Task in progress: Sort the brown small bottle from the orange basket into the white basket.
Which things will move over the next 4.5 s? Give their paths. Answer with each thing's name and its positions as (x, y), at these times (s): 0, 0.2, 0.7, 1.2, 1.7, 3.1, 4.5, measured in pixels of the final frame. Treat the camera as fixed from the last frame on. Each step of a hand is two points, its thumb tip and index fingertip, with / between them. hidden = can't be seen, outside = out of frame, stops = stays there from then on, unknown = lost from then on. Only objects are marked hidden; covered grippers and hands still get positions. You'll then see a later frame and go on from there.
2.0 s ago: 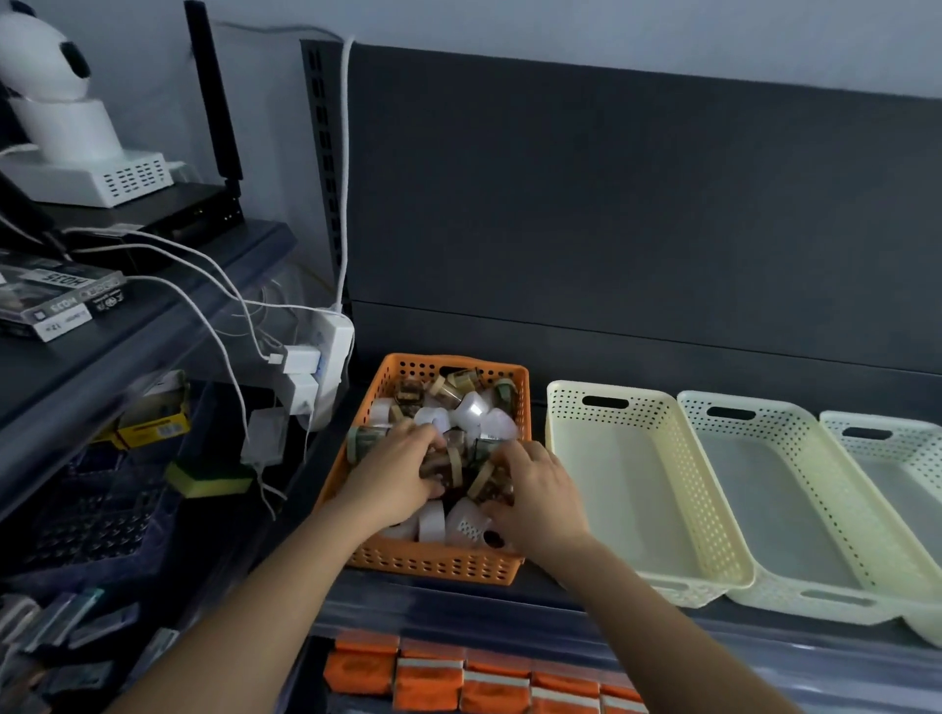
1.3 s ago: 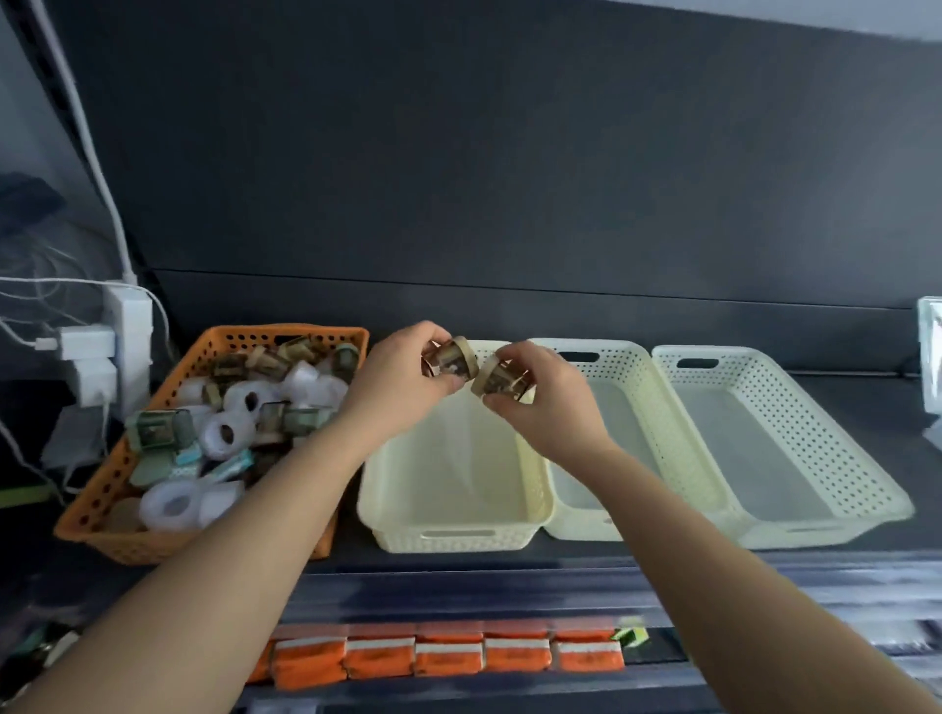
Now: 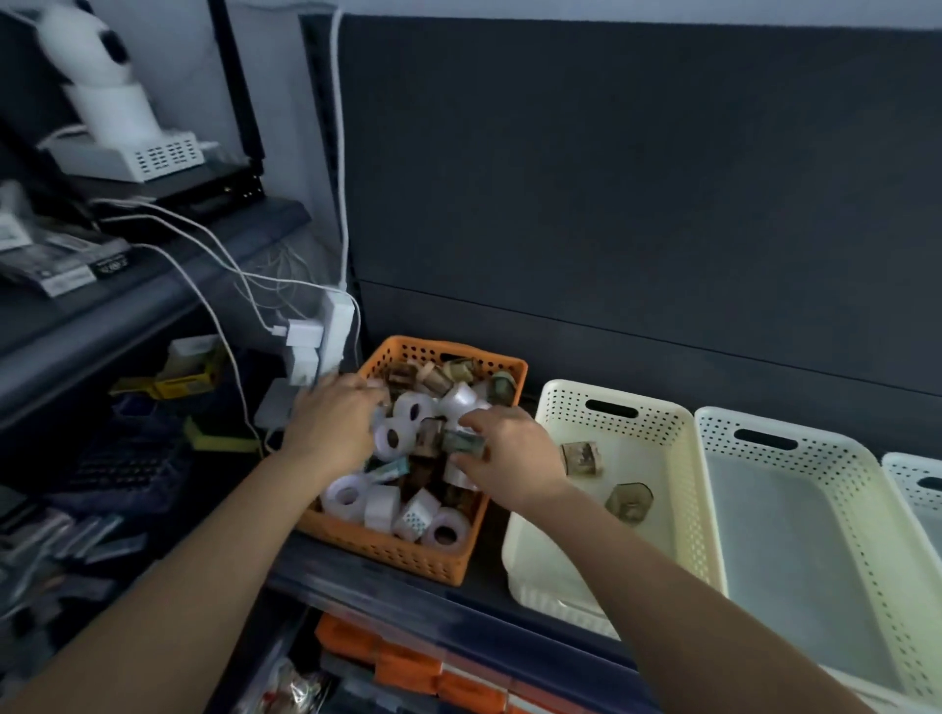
small green translucent bottle: (358, 423) (360, 424) (505, 390) (582, 470) hidden (568, 467) (568, 467)
small green translucent bottle: (462, 440) (460, 443) (557, 402) (625, 463) (611, 471) stops
clear tape roll: (393, 439) (393, 439) (393, 439) (393, 439) (412, 427) (768, 477) (727, 507)
clear tape roll: hidden (463, 474) (463, 474) (463, 474) (462, 473) (804, 492) (807, 514)
clear tape roll: (418, 514) (418, 514) (418, 514) (418, 514) (418, 514) hidden (379, 509)
clear tape roll: (446, 531) (446, 531) (446, 531) (446, 531) (446, 531) hidden (415, 515)
left hand: (360, 420)/(386, 394) (338, 428)/(374, 396) (511, 396)/(515, 350) (568, 449)/(581, 438) (396, 425)/(422, 405) (770, 462)/(760, 446) (372, 496)/(356, 499)
right hand: (455, 450)/(459, 415) (449, 446)/(453, 415) (547, 399)/(556, 390) (620, 456)/(633, 455) (477, 463)/(481, 454) (811, 495)/(801, 468) (418, 522)/(397, 485)

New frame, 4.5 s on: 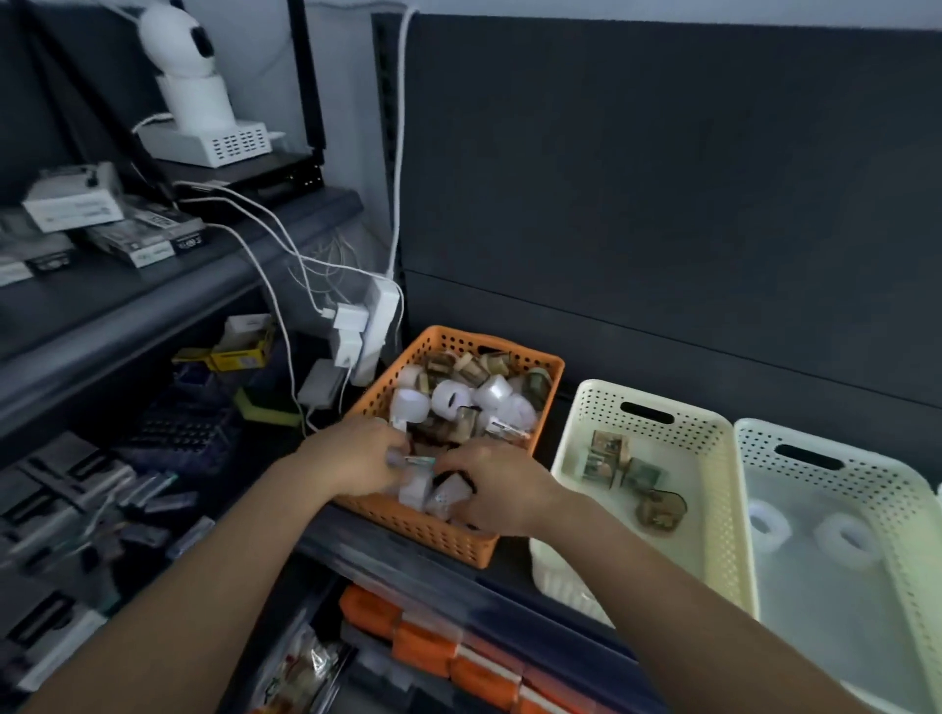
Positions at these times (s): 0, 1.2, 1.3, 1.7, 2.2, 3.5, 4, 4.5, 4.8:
clear tape roll: (415, 487) (778, 481) (818, 515) hidden hidden (787, 562) stops
clear tape roll: (449, 496) (790, 520) (839, 541) hidden hidden (870, 601) stops
small brown translucent bottle: hidden hidden hidden hidden hidden (449, 362) (609, 453) (586, 519) (570, 510)
small brown translucent bottle: hidden hidden hidden hidden hidden (487, 375) (656, 453) (646, 525) (630, 518)
left hand: (408, 475)/(393, 477) (777, 494)/(800, 446) (810, 521)/(835, 484) (789, 569)/(786, 566) (642, 445)/(645, 444) (442, 353)/(448, 346) (613, 459)/(623, 434) (592, 505)/(603, 494) (512, 460)/(517, 451)
right hand: (451, 503)/(432, 467) (800, 508)/(801, 500) (845, 542)/(840, 532) (852, 587)/(837, 584) (705, 475)/(694, 472) (474, 388)/(493, 361) (645, 448)/(665, 429) (624, 539)/(635, 480) (569, 487)/(574, 458)

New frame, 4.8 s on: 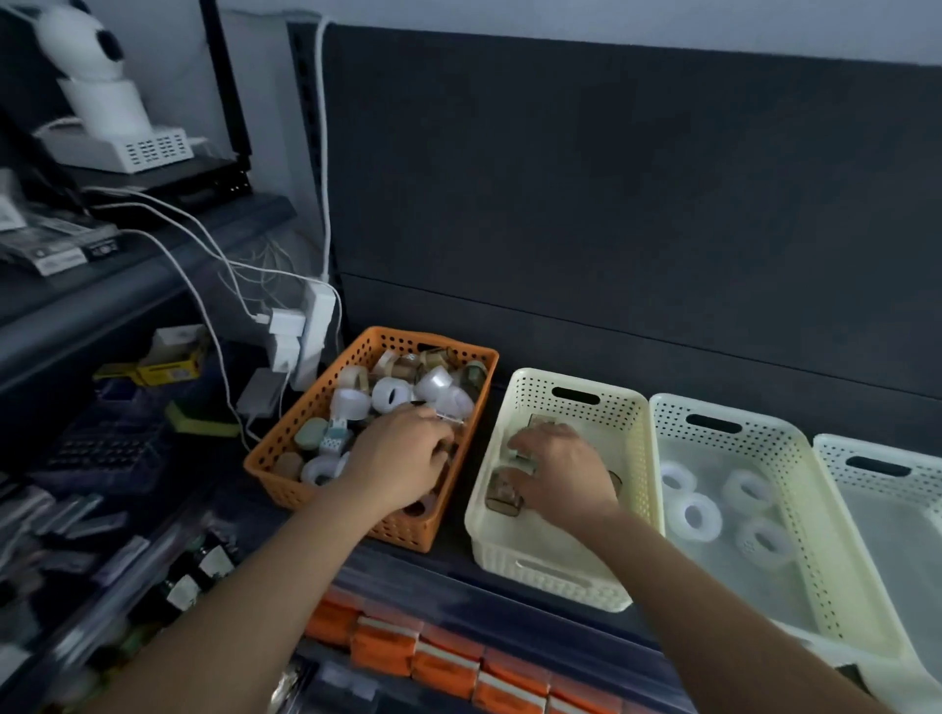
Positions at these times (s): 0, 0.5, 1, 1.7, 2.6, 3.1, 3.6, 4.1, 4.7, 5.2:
clear tape roll: (353, 476) (351, 479) (369, 436) (685, 467) (695, 566) stops
clear tape roll: (419, 504) (408, 481) (396, 457) (721, 502) (746, 564) (758, 596) stops
small purple wrapped eraser: hidden (445, 420) (445, 420) (445, 420) (445, 420) (445, 420) (445, 420) (434, 409) (420, 395) (394, 368)
left hand: (447, 446)/(452, 438) (345, 484)/(331, 476) (360, 434)/(365, 432) (675, 449)/(680, 438) (617, 470)/(619, 462) (337, 437)/(355, 427) (346, 424)/(364, 417) (364, 367)/(355, 367) (383, 389)/(390, 382) (391, 347)/(378, 359)
right hand: (501, 466)/(505, 440) (389, 480)/(391, 482) (408, 443)/(396, 434) (728, 490)/(728, 476) (658, 488)/(644, 474) (399, 450)/(394, 437) (364, 461)/(358, 456) (376, 409)/(392, 407) (418, 398)/(423, 399) (402, 373)/(406, 371)

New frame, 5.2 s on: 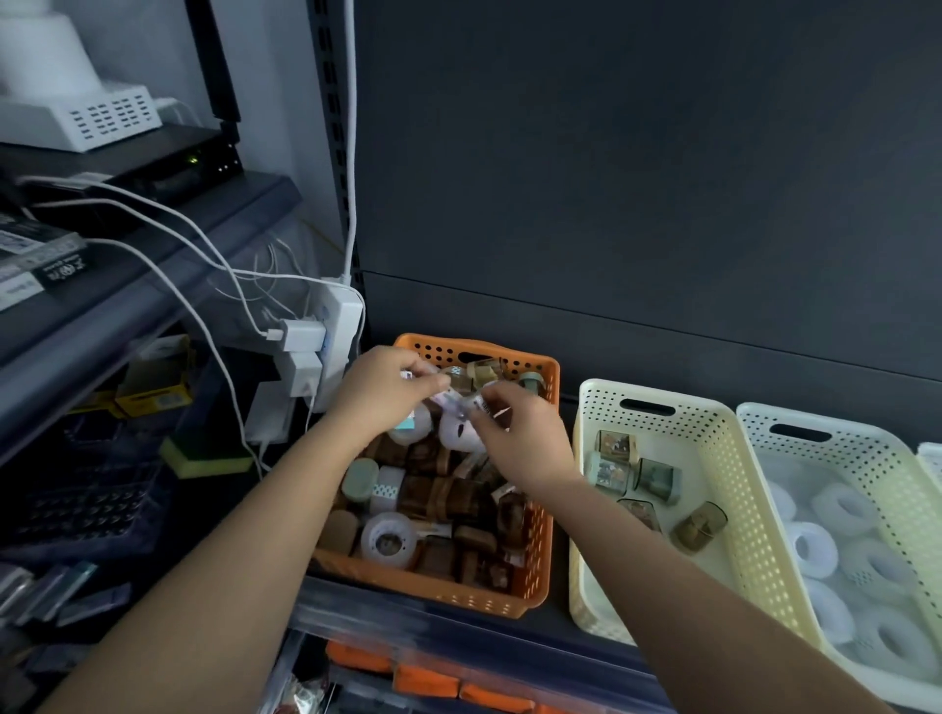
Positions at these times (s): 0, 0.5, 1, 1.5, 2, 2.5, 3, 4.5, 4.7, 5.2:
small teal wrapped erasers: (405, 418) (564, 440) (927, 511) outside stops
small purple wrapped eraser: (468, 405) (626, 406) outside outside outside stops
clear tape roll: (389, 540) (389, 540) (389, 540) (389, 540) (389, 540) (389, 540) hidden (624, 385) (773, 425) (854, 475)
clear tape roll: hidden hidden hidden hidden hidden hidden hidden (640, 393) (774, 433) (840, 509)
left hand: (452, 372)/(438, 389) (604, 374)/(596, 393) outside outside (939, 487)/outside (619, 489)/(615, 463) (410, 529)/(391, 531) (617, 378)/(603, 394) (765, 426)/(741, 438) (785, 486)/(807, 481)
right hand: (470, 404)/(470, 399) (634, 409)/(632, 410) outside outside outside (702, 516)/(681, 464) (471, 548)/(454, 524) (639, 414)/(647, 399) (781, 458)/(784, 441) (861, 534)/(855, 496)

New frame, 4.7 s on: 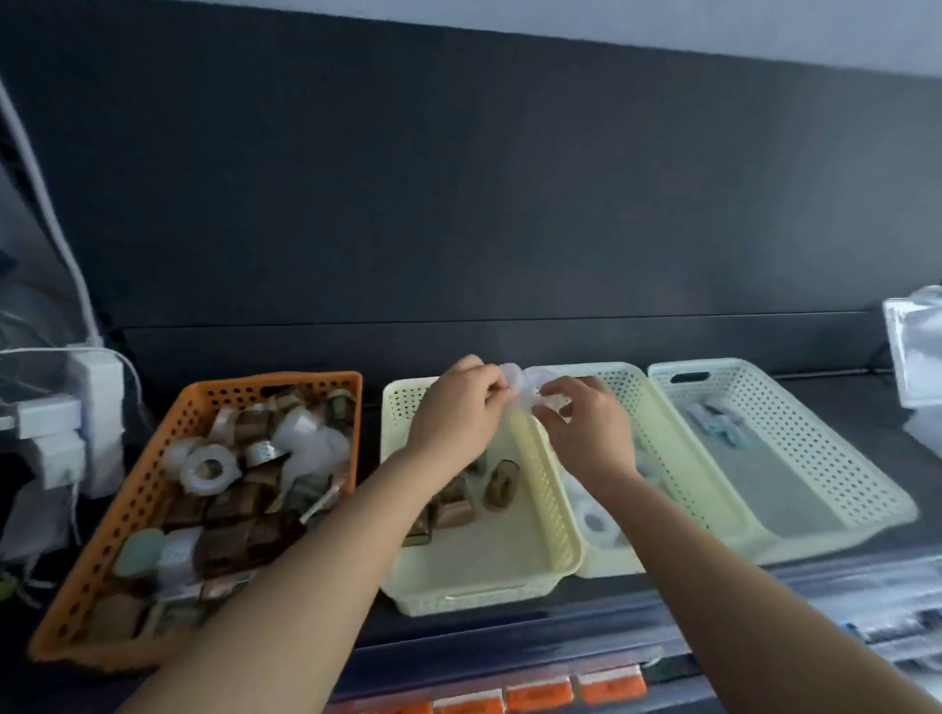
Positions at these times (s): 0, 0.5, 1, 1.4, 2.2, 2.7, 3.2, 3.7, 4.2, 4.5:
clear tape roll: (508, 380) (598, 404) (598, 413) hidden hidden hidden hidden hidden hidden hidden
clear tape roll: (540, 387) (612, 434) (581, 426) stops
clear tape roll: (209, 468) (209, 468) (209, 468) (222, 465) (247, 457) (451, 364) (586, 421) (546, 408) (546, 408) hidden
clear tape roll: hidden hidden hidden (331, 451) (315, 439) (492, 376) (622, 427) (623, 432) stops
left hand: (512, 383)/(500, 398) (561, 428)/(579, 419) (420, 423)/(428, 406) (231, 465)/(249, 442) (252, 458)/(234, 447) (447, 367)/(445, 353) (554, 416)/(564, 405) (512, 399)/(512, 384) (256, 474)/(276, 452) (252, 564)/(253, 536)
right hand: (539, 406)/(541, 391) (620, 449)/(615, 420) (486, 426)/(474, 393) (320, 457)/(316, 434) (315, 441)/(318, 410) (482, 378)/(479, 355) (622, 433)/(615, 418) (550, 409)/(545, 381) (331, 459)/(319, 443) (284, 558)/(278, 516)

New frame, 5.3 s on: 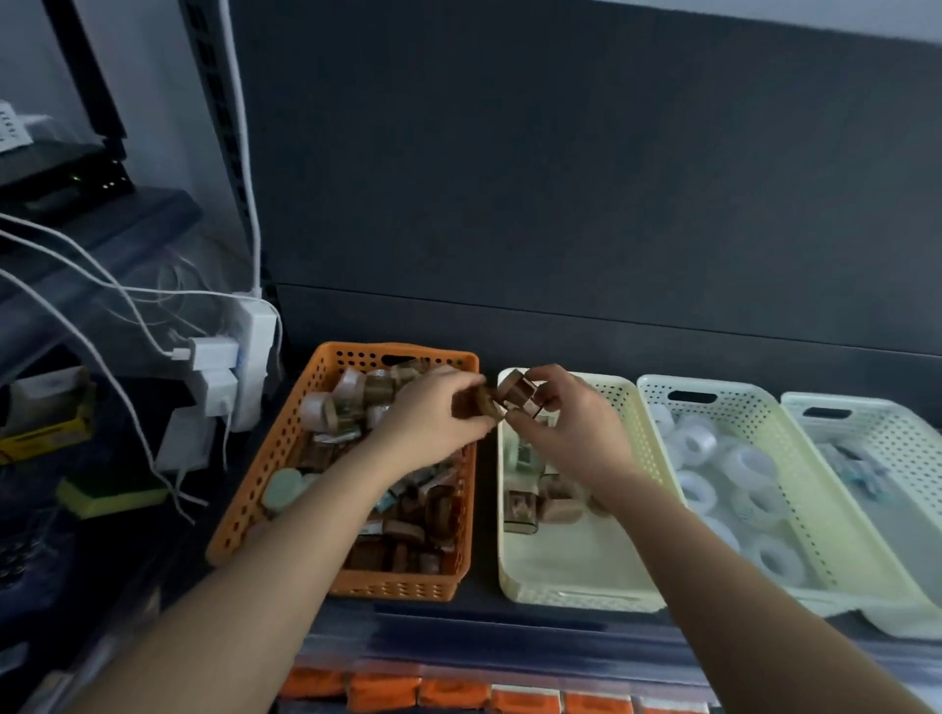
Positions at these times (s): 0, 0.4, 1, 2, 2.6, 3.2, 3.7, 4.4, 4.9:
small brown translucent bottle: (486, 402) (574, 494) (555, 546) stops
small brown translucent bottle: (520, 392) (611, 498) hidden (622, 553) stops
small brown translucent bottle: hidden hidden hidden hidden (349, 452) (567, 463) (541, 495) stops
small brown translucent bottle: hidden hidden hidden hidden (401, 453) (604, 463) (573, 473) (602, 480) (602, 480)
left hand: (497, 415)/(490, 375) (589, 527)/(570, 473) (467, 480)/(475, 468) (314, 539)/(325, 519) (362, 482)/(362, 444) (572, 478)/(571, 437) (538, 487)/(542, 453) (298, 498)/(332, 469) (285, 476)/(314, 464)
right hand: (510, 414)/(525, 379) (595, 504)/(604, 475) (515, 496)/(515, 474) (379, 541)/(351, 524) (384, 476)/(375, 443) (597, 465)/(607, 446) (576, 467)/(559, 441) (351, 517)/(357, 498) (319, 499)/(335, 501)

